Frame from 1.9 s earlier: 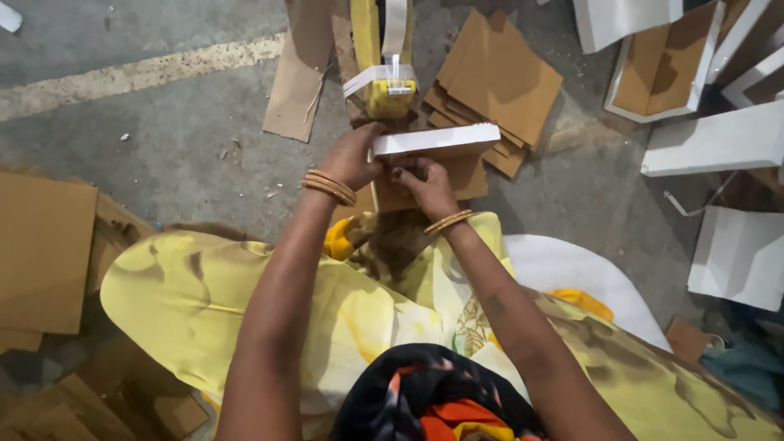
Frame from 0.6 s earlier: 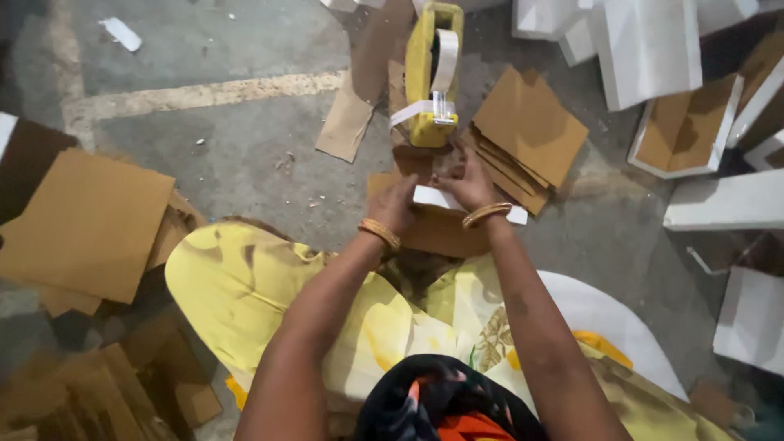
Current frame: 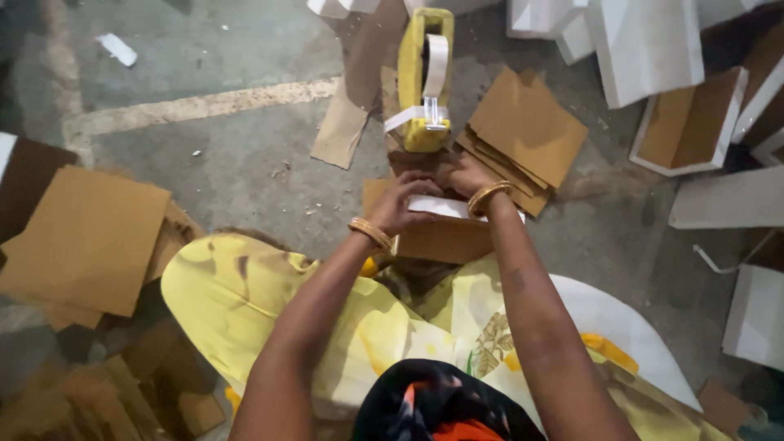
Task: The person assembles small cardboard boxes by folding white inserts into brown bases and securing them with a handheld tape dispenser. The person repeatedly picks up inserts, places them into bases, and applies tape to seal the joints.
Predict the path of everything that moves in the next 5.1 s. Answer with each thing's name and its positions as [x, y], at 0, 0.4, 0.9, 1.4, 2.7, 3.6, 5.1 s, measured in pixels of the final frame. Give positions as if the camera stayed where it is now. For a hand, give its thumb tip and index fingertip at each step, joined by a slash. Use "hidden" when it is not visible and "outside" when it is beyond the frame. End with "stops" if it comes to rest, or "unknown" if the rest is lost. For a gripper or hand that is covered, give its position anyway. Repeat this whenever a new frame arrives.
white foam corner with brown cardboard lining: [448, 224] [452, 226] [449, 225] [495, 171] [400, 195] [403, 199] [446, 210]
left hand: [434, 220]/[439, 192] [426, 220]/[433, 192] [404, 197]/[412, 187] [458, 200]/[444, 156] [391, 182]/[395, 162] [390, 184]/[402, 164] [398, 190]/[400, 173]
right hand: [438, 181]/[429, 166] [435, 177]/[441, 157] [438, 213]/[446, 181] [510, 188]/[524, 175] [439, 207]/[437, 197] [450, 170]/[461, 133] [499, 210]/[493, 185]

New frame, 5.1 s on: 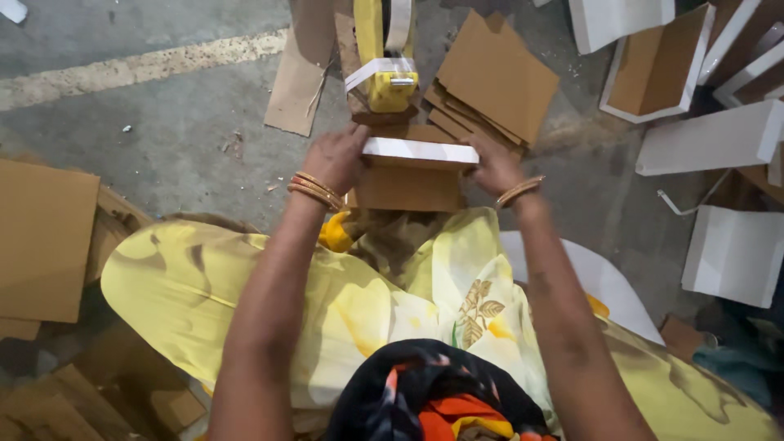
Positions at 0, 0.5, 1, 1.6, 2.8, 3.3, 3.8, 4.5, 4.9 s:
white foam corner with brown cardboard lining: [414, 172] [411, 171] [428, 160] [425, 158] [418, 193] [424, 193] [536, 130] hidden hidden
left hand: [362, 155]/[362, 136] [371, 158]/[374, 135] [376, 155]/[381, 128] [381, 160]/[371, 130] [395, 193]/[399, 154] [379, 186]/[380, 159] [370, 194]/[362, 147] [367, 201]/[361, 148] [367, 199]/[362, 139]
right hand: [468, 166]/[460, 140] [397, 60]/[393, 70] [395, 174]/[393, 169] [404, 169]/[412, 165] [399, 146]/[391, 130] [400, 162]/[411, 134] [582, 142]/[587, 122] [539, 78]/[579, 38] [632, 53]/[683, 16]

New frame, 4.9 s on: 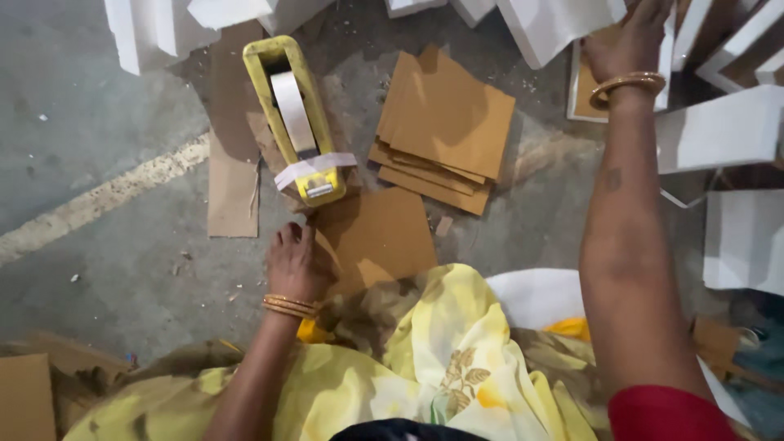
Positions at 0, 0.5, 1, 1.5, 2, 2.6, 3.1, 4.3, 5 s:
white L-shaped foam insert: [561, 22] [514, 49] [511, 75] [361, 295] [351, 285] [362, 264] [367, 260] [357, 238] [350, 240]
brown cardboard backing sheet: [374, 239] [374, 239] [374, 239] [353, 217] [363, 229] [363, 231] [369, 224] [351, 209] [342, 208]
left hand: [333, 275]/[312, 217] [333, 274]/[312, 221] [323, 256]/[304, 209] [310, 231]/[290, 205] [360, 257]/[342, 238] [330, 259]/[318, 231] [343, 258]/[347, 215] [334, 237]/[302, 204] [321, 233]/[299, 204]
right hand: [594, 49]/outside [543, 84]/[577, 63] [575, 142]/[582, 117] [428, 274]/[405, 255] [412, 273]/[389, 246] [420, 248]/[403, 229] [416, 242]/[413, 223] [393, 209]/[399, 192] [385, 222]/[386, 195]

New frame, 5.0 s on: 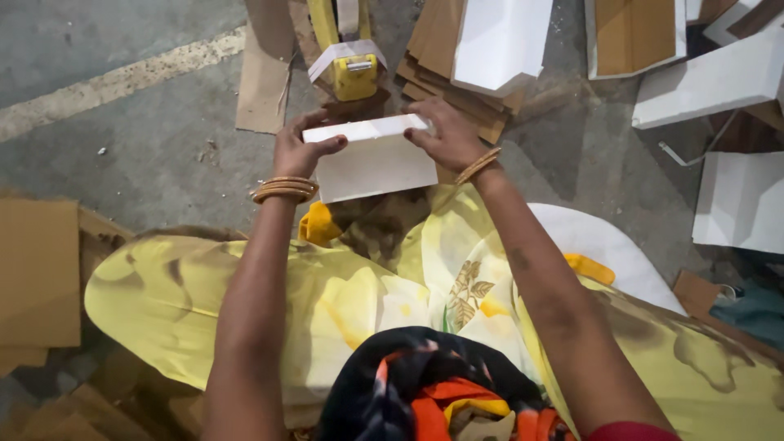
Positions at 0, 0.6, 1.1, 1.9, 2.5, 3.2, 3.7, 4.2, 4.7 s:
white L-shaped foam insert: [372, 152] [389, 149] [392, 148] [395, 148] [397, 151] [399, 151] [395, 144] [376, 137] [380, 128]
white L-shaped foam insert: [501, 42] [501, 42] [501, 42] [510, 37] [628, 85] stops
brown cardboard backing sheet: [370, 115] [387, 116] [392, 115] hidden hidden hidden hidden hidden hidden
brown cardboard lining sheet: [440, 37] [440, 37] [440, 37] [440, 37] [440, 37] [483, 14] [495, 60] [376, 181] [367, 170]
left hand: [345, 141]/[326, 114] [365, 149]/[351, 118] [370, 142]/[351, 123] [377, 145]/[359, 118] [368, 148]/[358, 120] [371, 148]/[361, 120] [373, 141]/[365, 117] [385, 147]/[361, 118] [364, 147]/[355, 126]
right hand: [410, 136]/[413, 111] [409, 136]/[412, 113] [411, 134]/[423, 96] [533, 65]/[571, 22] [529, 76]/[548, 42] [501, 46]/[529, 10] [566, 79]/[572, 56] [400, 154]/[395, 145] [389, 168]/[385, 149]

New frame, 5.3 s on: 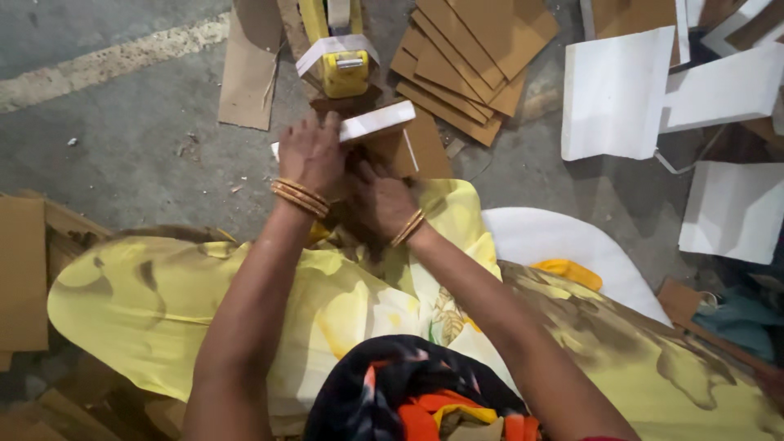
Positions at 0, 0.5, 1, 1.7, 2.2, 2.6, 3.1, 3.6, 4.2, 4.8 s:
white L-shaped foam insert: [355, 130] [352, 129] [341, 135] [329, 138] [336, 128] [337, 128] [332, 131] [359, 158] [367, 150] [390, 136]
brown cardboard lining sheet: [374, 157] [356, 164] [347, 170] [328, 177] [319, 166] [322, 166] [316, 171] [335, 193] [350, 194] [359, 187]
left hand: [345, 150]/[335, 121] [329, 139]/[327, 127] [328, 143]/[321, 123] [312, 154]/[310, 133] [322, 132]/[322, 120] [324, 141]/[322, 122] [316, 143]/[322, 123] [344, 158]/[346, 142] [350, 151]/[357, 132] [332, 146]/[335, 127]
right hand: [353, 200]/[348, 167] [386, 154]/[413, 93] [365, 167]/[388, 106] [357, 39]/[354, 52] [382, 153]/[381, 147] [390, 138]/[400, 110] [360, 105]/[365, 47] [395, 144]/[390, 106] [406, 169]/[406, 143] [457, 138]/[451, 125]

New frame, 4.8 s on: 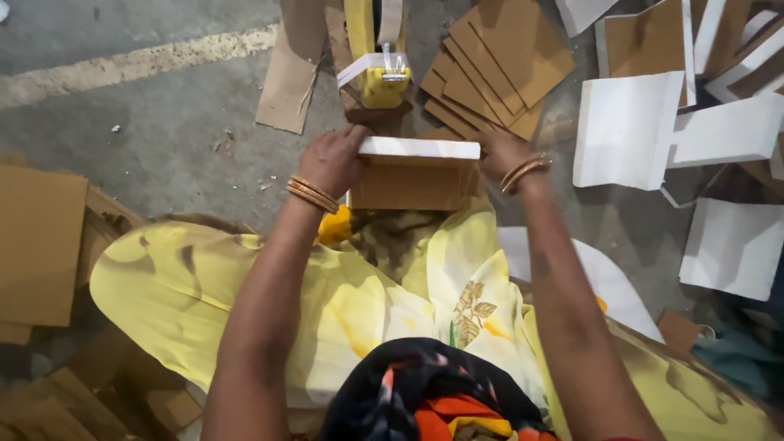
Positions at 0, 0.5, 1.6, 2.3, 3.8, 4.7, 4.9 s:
white L-shaped foam insert: [414, 149] [402, 149] [424, 137] [424, 164] [423, 168] [441, 92] [393, 122]
brown cardboard lining sheet: [410, 183] [403, 184] [406, 178] [411, 197] [411, 203] [454, 143] [410, 159]
left hand: [359, 154]/[364, 136] [360, 152]/[369, 134] [379, 159]/[373, 130] [377, 175]/[382, 149] [399, 185]/[385, 121] [418, 159]/[384, 87] [380, 147]/[379, 110]
right hand: [476, 157]/[471, 144] [406, 84]/[404, 90] [412, 148]/[418, 137] [396, 141]/[406, 98] [426, 184]/[415, 161] [467, 152]/[478, 134] [429, 186]/[432, 164]

